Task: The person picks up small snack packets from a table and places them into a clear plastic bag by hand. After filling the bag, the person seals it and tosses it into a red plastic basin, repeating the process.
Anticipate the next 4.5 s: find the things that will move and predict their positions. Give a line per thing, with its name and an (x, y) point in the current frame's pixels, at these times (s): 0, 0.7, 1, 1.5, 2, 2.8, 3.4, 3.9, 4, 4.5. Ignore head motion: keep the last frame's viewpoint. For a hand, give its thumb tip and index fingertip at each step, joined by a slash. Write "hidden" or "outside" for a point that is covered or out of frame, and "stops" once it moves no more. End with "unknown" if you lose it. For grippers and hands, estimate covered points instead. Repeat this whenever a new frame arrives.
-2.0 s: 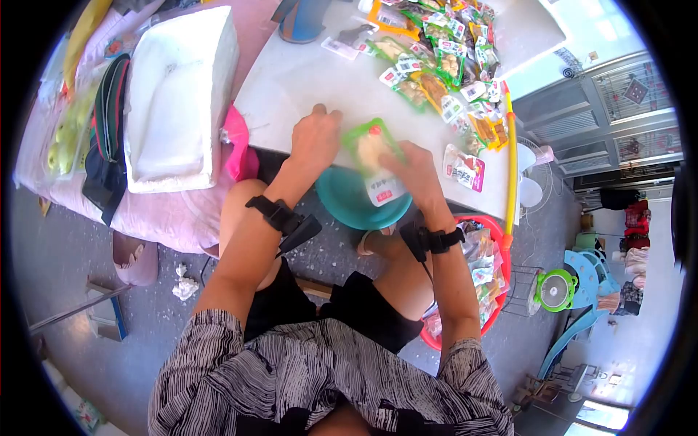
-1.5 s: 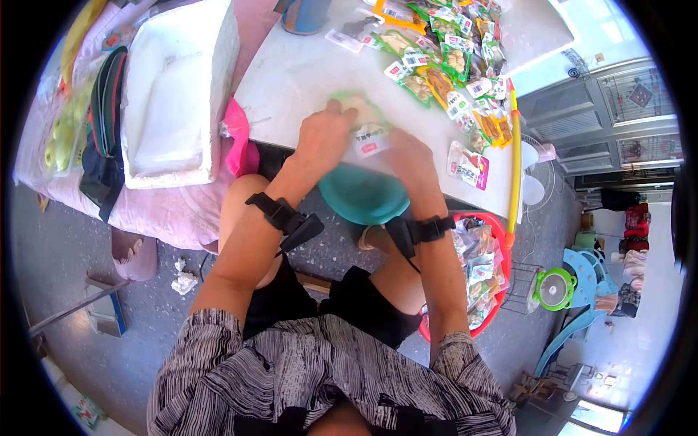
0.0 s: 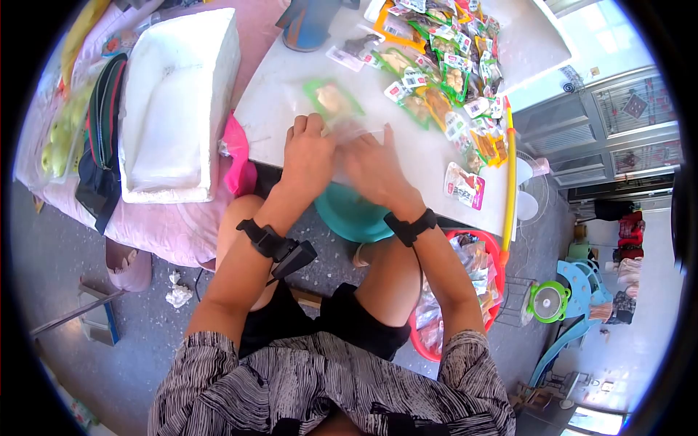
clear plastic bag: (327, 107) (325, 98) (324, 97) (326, 102) (333, 111) (323, 117) (303, 110) (317, 120) stops
green snack packet with pale contents: (334, 102) (333, 96) (332, 95) (333, 98) (337, 107) (329, 99) (316, 96) (330, 113) (328, 111) (333, 113)
green snack packet with pale contents: (400, 66) (400, 66) (400, 66) (427, 122) (399, 173) (320, 126) (296, 114) (298, 127) (296, 125) (298, 118)
green snack packet with pale contents: hidden hidden hidden (396, 66) (396, 66) (396, 66) (396, 66) (396, 66) (396, 66) (415, 118)
left hand: (330, 145)/(328, 140) (322, 155)/(322, 144) (329, 153)/(329, 143) (342, 146)/(337, 146) (350, 151)/(350, 145) (350, 154)/(353, 143) (337, 147)/(340, 139) (328, 158)/(327, 143) (327, 158)/(328, 142) (321, 144)/(323, 136)
right hand: (344, 158)/(340, 144) (384, 119)/(386, 121) (414, 81)/(419, 81) (426, 140)/(433, 134) (416, 192)/(410, 173) (353, 151)/(353, 161) (333, 147)/(336, 157) (408, 76)/(418, 65) (401, 73)/(409, 61) (436, 128)/(426, 119)

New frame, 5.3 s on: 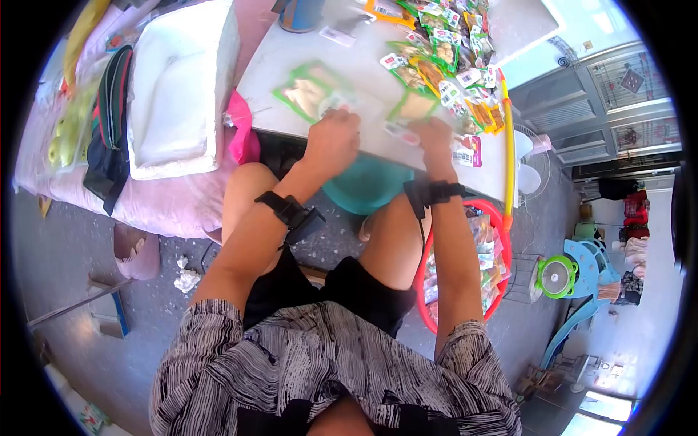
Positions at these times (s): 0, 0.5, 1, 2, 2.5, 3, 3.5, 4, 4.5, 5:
clear plastic bag: (318, 94) (316, 94) (315, 93) (318, 91) (327, 94) (387, 133) (480, 262) (503, 280) hidden hidden
green snack packet with pale contents: (410, 112) (393, 148) (374, 128) (325, 87) (333, 89) hidden hidden hidden hidden hidden
left hand: (350, 134)/(353, 125) (352, 126)/(353, 122) (351, 131)/(353, 126) (350, 129)/(353, 120) (355, 144)/(354, 129) (378, 151)/(389, 147) (447, 271)/(461, 273) (426, 260)/(432, 257) (415, 246)/(424, 244) (180, 117)/(177, 95)
right hand: (410, 120)/(415, 122) (410, 151)/(404, 151) (386, 127)/(381, 128) (359, 121)/(359, 120) (373, 105)/(377, 111) (409, 137)/(384, 160) (490, 262)/(475, 260) (509, 286)/(505, 281) (437, 267)/(436, 261) (457, 231)/(444, 219)

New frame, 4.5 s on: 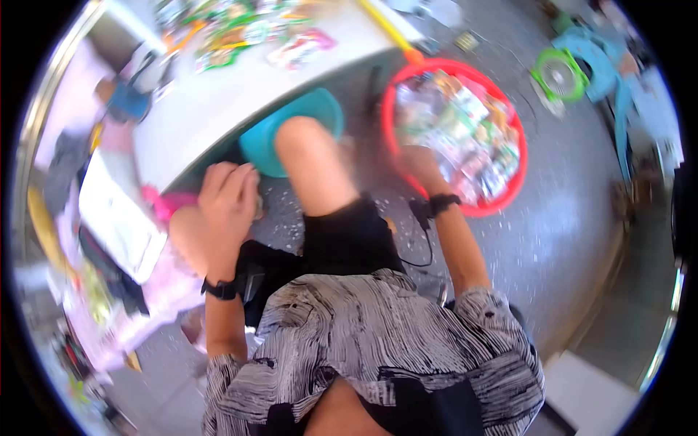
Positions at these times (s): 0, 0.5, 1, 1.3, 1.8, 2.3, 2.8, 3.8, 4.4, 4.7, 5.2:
clear plastic bag: hidden hidden (130, 238) (121, 181) (172, 123) (181, 117) (180, 111) (167, 116) (162, 128) stops
small green snack packet: (284, 28) (284, 28) (284, 28) (284, 28) (284, 28) (284, 28) (284, 28) (283, 31) (270, 53) (228, 101) (211, 113)
pink and white snack packet: (300, 48) (300, 48) (300, 48) (300, 48) (300, 48) (300, 48) (300, 48) (300, 48) (275, 21) (320, 38) (320, 38)
left hand: (252, 175)/(251, 168) (119, 232)/(109, 225) (124, 243)/(124, 247) (135, 183)/(138, 188) (211, 125)/(198, 128) (182, 129)/(179, 133) (200, 137)/(195, 125) (187, 135)/(185, 133) (197, 133)/(193, 133) (200, 135)/(196, 134) (196, 135)/(191, 127)
right hand: (403, 156)/(400, 151) (268, 129)/(260, 130) (225, 152)/(222, 154) (179, 151)/(184, 157) (199, 109)/(208, 114) (202, 111)/(216, 112) (208, 98)/(209, 96) (281, 42)/(287, 25) (251, 46)/(257, 44) (220, 97)/(220, 95) (215, 121)/(217, 114)

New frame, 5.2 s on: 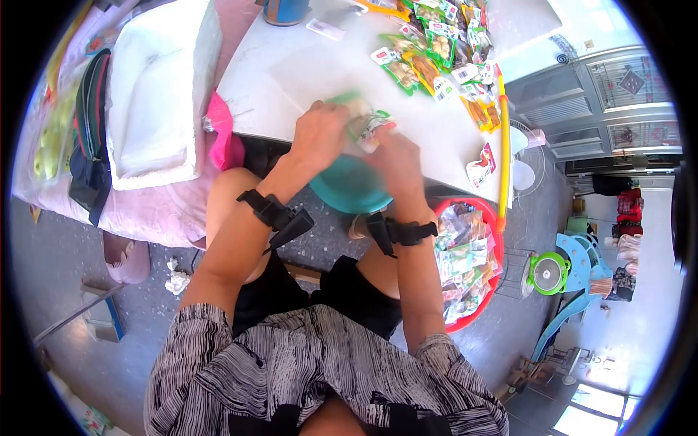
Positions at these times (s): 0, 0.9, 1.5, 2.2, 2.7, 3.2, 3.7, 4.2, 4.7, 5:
clear plastic bag: (313, 78) (314, 73) (306, 69) (308, 71) (309, 70) (306, 69) (307, 71) (303, 68) (290, 70) (282, 68)
small green snack packet: (361, 118) (328, 72) (315, 64) (317, 66) (319, 65) (315, 66) (309, 65) (299, 63) (283, 58) (280, 50)
small green snack packet: (396, 70) (396, 70) (396, 70) (396, 70) (390, 82) (383, 103) (371, 124) (346, 101) (284, 84) (278, 75)
left hand: (337, 126)/(342, 114) (320, 122)/(335, 97) (317, 119)/(332, 94) (316, 115)/(324, 101) (316, 111)/(325, 97) (320, 111)/(326, 96) (325, 107)/(326, 101) (322, 109)/(330, 88) (309, 110)/(311, 94) (306, 108)/(309, 93)
right hand: (371, 141)/(374, 134) (352, 95)/(343, 100) (340, 99)/(336, 106) (401, 112)/(408, 98) (381, 103)/(381, 100) (389, 113)/(407, 102) (393, 126)/(393, 123) (358, 100)/(353, 94) (326, 98)/(321, 100) (316, 105)/(310, 105)

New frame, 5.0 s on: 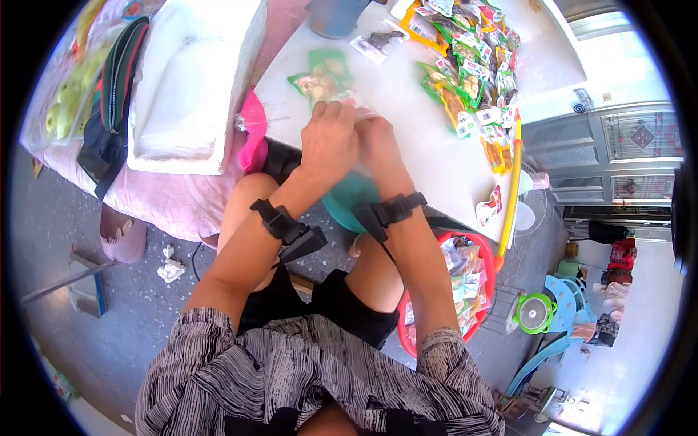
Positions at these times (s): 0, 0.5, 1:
right hand: (351, 126)/(346, 125) (338, 109)/(331, 102) (410, 120)/(400, 122)

